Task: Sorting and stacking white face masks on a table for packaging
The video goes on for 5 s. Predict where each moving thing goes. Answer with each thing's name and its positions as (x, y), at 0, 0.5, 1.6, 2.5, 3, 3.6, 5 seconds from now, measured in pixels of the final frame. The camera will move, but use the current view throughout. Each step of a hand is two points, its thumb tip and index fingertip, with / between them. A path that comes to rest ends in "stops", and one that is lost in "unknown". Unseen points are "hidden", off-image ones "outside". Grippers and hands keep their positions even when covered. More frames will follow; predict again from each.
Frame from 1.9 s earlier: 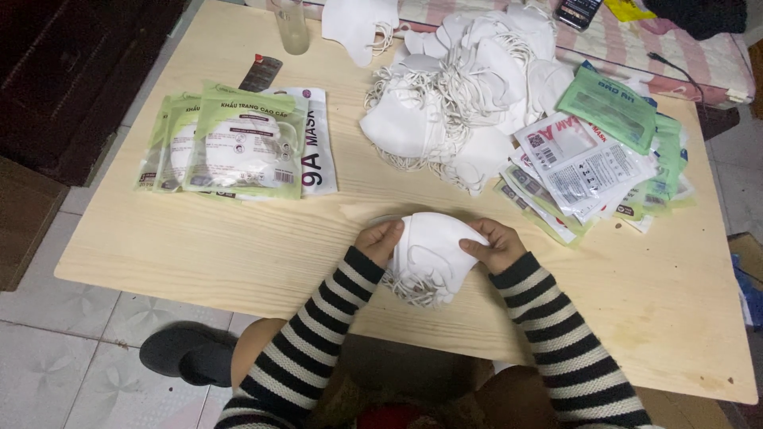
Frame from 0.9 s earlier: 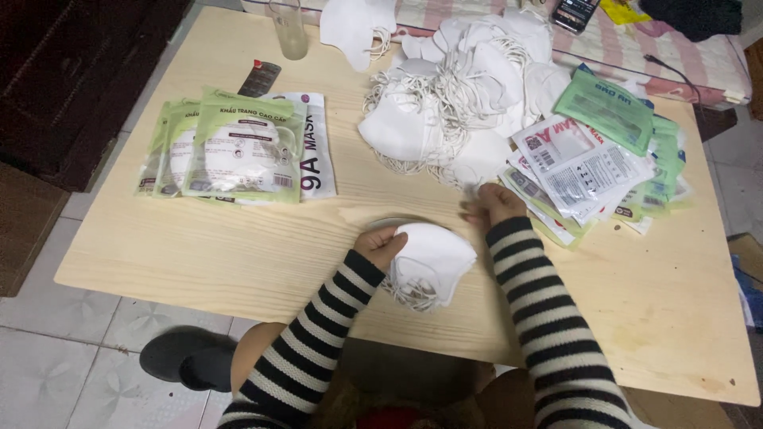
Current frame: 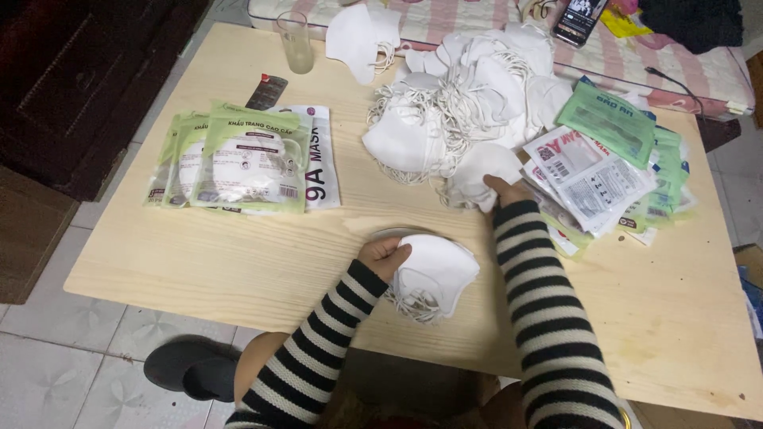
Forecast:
small bunch of white masks: (483, 174) (484, 230) (475, 233) stops
white face mask: hidden hidden hidden hidden (479, 231) (452, 266) hidden
right hand: (487, 169)/(498, 171) (491, 239)/(505, 256) (488, 223)/(496, 211) (486, 217)/(493, 205) (490, 229)/(493, 216) (463, 250)/(467, 246) (486, 213)/(496, 203)

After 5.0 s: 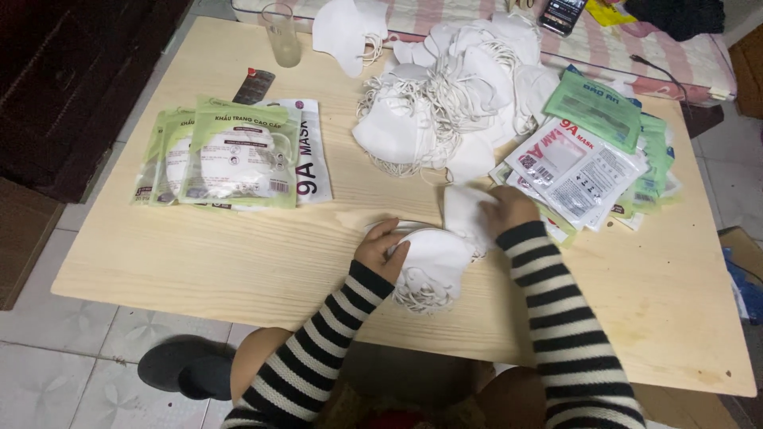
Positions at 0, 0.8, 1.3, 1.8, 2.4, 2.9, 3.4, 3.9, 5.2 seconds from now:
white face mask: (469, 212) (432, 256) hidden hidden hidden hidden hidden hidden hidden
white face mask: hidden hidden hidden (462, 216) (456, 248) (431, 261) hidden hidden hidden
right hand: (478, 203)/(487, 192) (442, 242)/(444, 239) (465, 216)/(473, 193) (465, 216)/(472, 203) (451, 246)/(452, 230) (429, 254)/(434, 243) (465, 223)/(470, 210) (470, 219)/(476, 213) (431, 242)/(434, 227)

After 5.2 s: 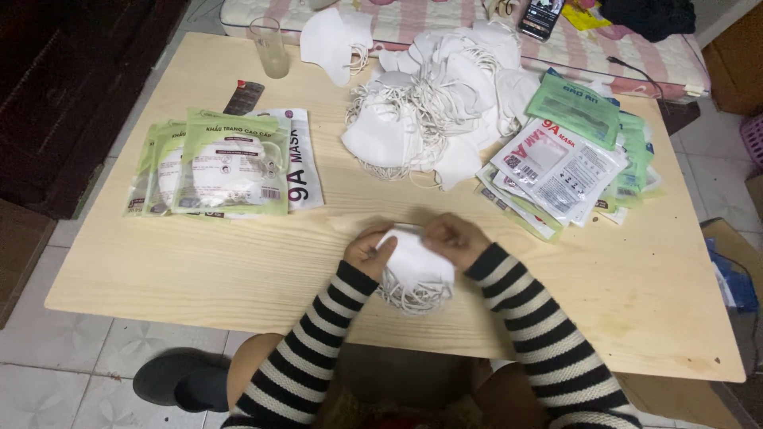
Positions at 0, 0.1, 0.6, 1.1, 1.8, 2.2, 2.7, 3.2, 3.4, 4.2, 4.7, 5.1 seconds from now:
thick stack of white masks: (416, 272) (410, 278) (400, 268) (428, 174) (437, 185) (445, 173) stops
thin stack of white masks: (415, 257) (409, 243) (354, 217) (366, 221) (406, 257) (406, 261) (368, 231) (410, 255) stops
white face mask: hidden hidden hidden hidden hidden (444, 189) (436, 205) (420, 252) (418, 251) hidden hidden hidden
left hand: (396, 239)/(397, 235) (381, 225)/(387, 225) (321, 211)/(328, 216) (341, 208)/(342, 207) (393, 238)/(400, 236) (395, 237)/(402, 227) (354, 217)/(363, 209) (388, 222)/(401, 232) (392, 224)/(407, 228) stops
right hand: (421, 244)/(425, 230) (428, 234)/(435, 216) (408, 269)/(413, 230) (448, 191)/(478, 138) (449, 215)/(466, 177) (448, 216)/(467, 171) (449, 194)/(455, 191) (430, 236)/(431, 235) (424, 235)/(427, 234) (431, 212)/(442, 194) (455, 214)/(476, 173) (455, 213)/(465, 190)

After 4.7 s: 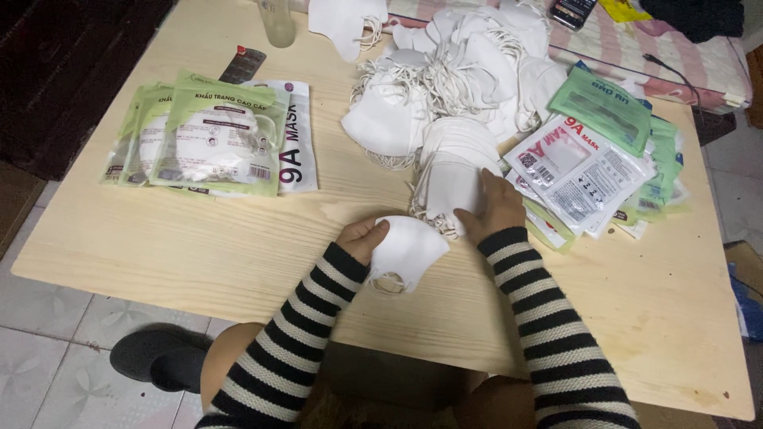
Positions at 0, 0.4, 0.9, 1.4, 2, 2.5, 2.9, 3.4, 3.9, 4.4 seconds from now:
thin stack of white masks: (407, 251) (407, 253) (387, 247) (394, 246) (402, 249) (401, 250) (397, 249) (405, 252) stops
white face mask: (455, 191) (454, 193) (426, 222) (403, 237) hidden hidden hidden hidden hidden hidden
white face mask: hidden hidden hidden hidden (455, 188) (455, 188) (460, 201) (414, 246) hidden hidden
left hand: (393, 217)/(404, 222) (393, 219)/(402, 225) (375, 212)/(384, 211) (369, 205)/(385, 207) (385, 218)/(393, 218) (385, 218)/(393, 223) (382, 217)/(390, 219) (381, 214)/(394, 220) (388, 219)/(399, 228) (391, 217)/(401, 223)
right hand: (459, 212)/(486, 170) (459, 212)/(473, 188) (440, 229)/(444, 186) (412, 245)/(415, 211) (460, 206)/(487, 170) (464, 212)/(489, 174) (485, 192)/(492, 188) (431, 227)/(435, 225) (460, 200)/(472, 187) (469, 208)/(486, 180)

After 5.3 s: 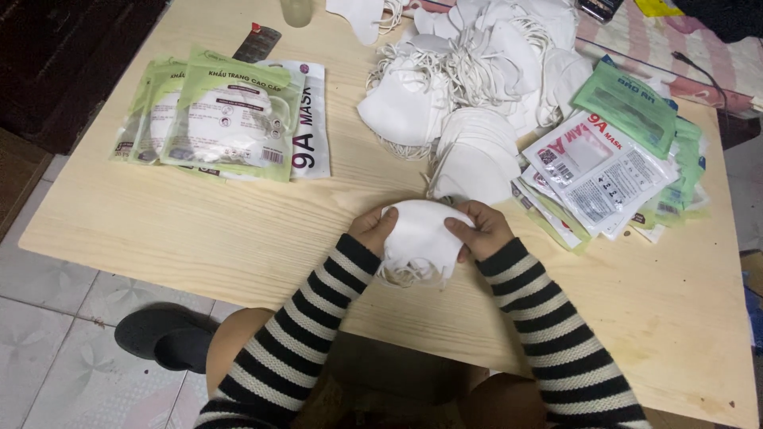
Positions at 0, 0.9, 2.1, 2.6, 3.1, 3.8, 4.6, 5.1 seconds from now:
white face mask: (472, 174) (469, 180) (441, 229) hidden hidden hidden hidden hidden
white face mask: hidden hidden hidden (464, 173) (464, 182) (453, 232) (421, 248) hidden
left hand: (398, 203)/(408, 207) (399, 211)/(409, 215) (390, 203)/(400, 207) (398, 207)/(407, 208) (399, 212)/(407, 212) (393, 202)/(400, 204) (410, 216)/(413, 220) (404, 211)/(408, 215)
right hand: (446, 221)/(449, 219) (482, 208)/(508, 174) (475, 210)/(475, 205) (465, 200)/(471, 195) (476, 206)/(497, 179) (451, 220)/(456, 215) (427, 242)/(433, 239) (472, 203)/(495, 181)

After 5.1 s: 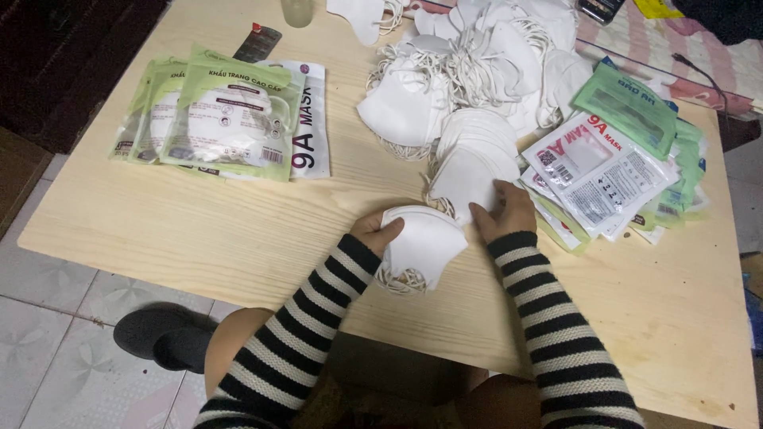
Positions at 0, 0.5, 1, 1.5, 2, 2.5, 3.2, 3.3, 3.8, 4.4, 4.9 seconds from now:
white face mask: (466, 181) (469, 195) (424, 226) (418, 234) (414, 235) hidden hidden hidden hidden hidden hidden
white face mask: hidden hidden hidden hidden (470, 179) (470, 179) (462, 181) (468, 180) (435, 222) hidden hidden
left hand: (405, 212)/(409, 217) (402, 214)/(406, 218) (394, 205)/(403, 210) (395, 204)/(404, 211) (396, 195)/(404, 202) (395, 210)/(399, 202) (393, 220)/(414, 222) (395, 222)/(415, 226) (394, 202)/(398, 199) (402, 208)/(405, 209) (397, 211)/(400, 205)
right hand: (474, 204)/(496, 183) (485, 200)/(494, 189) (449, 228)/(452, 200) (438, 237)/(441, 199) (434, 241)/(426, 208) (455, 227)/(461, 199) (486, 192)/(495, 193) (500, 184)/(505, 180) (466, 208)/(466, 203) (479, 200)/(498, 176) (480, 206)/(496, 187)

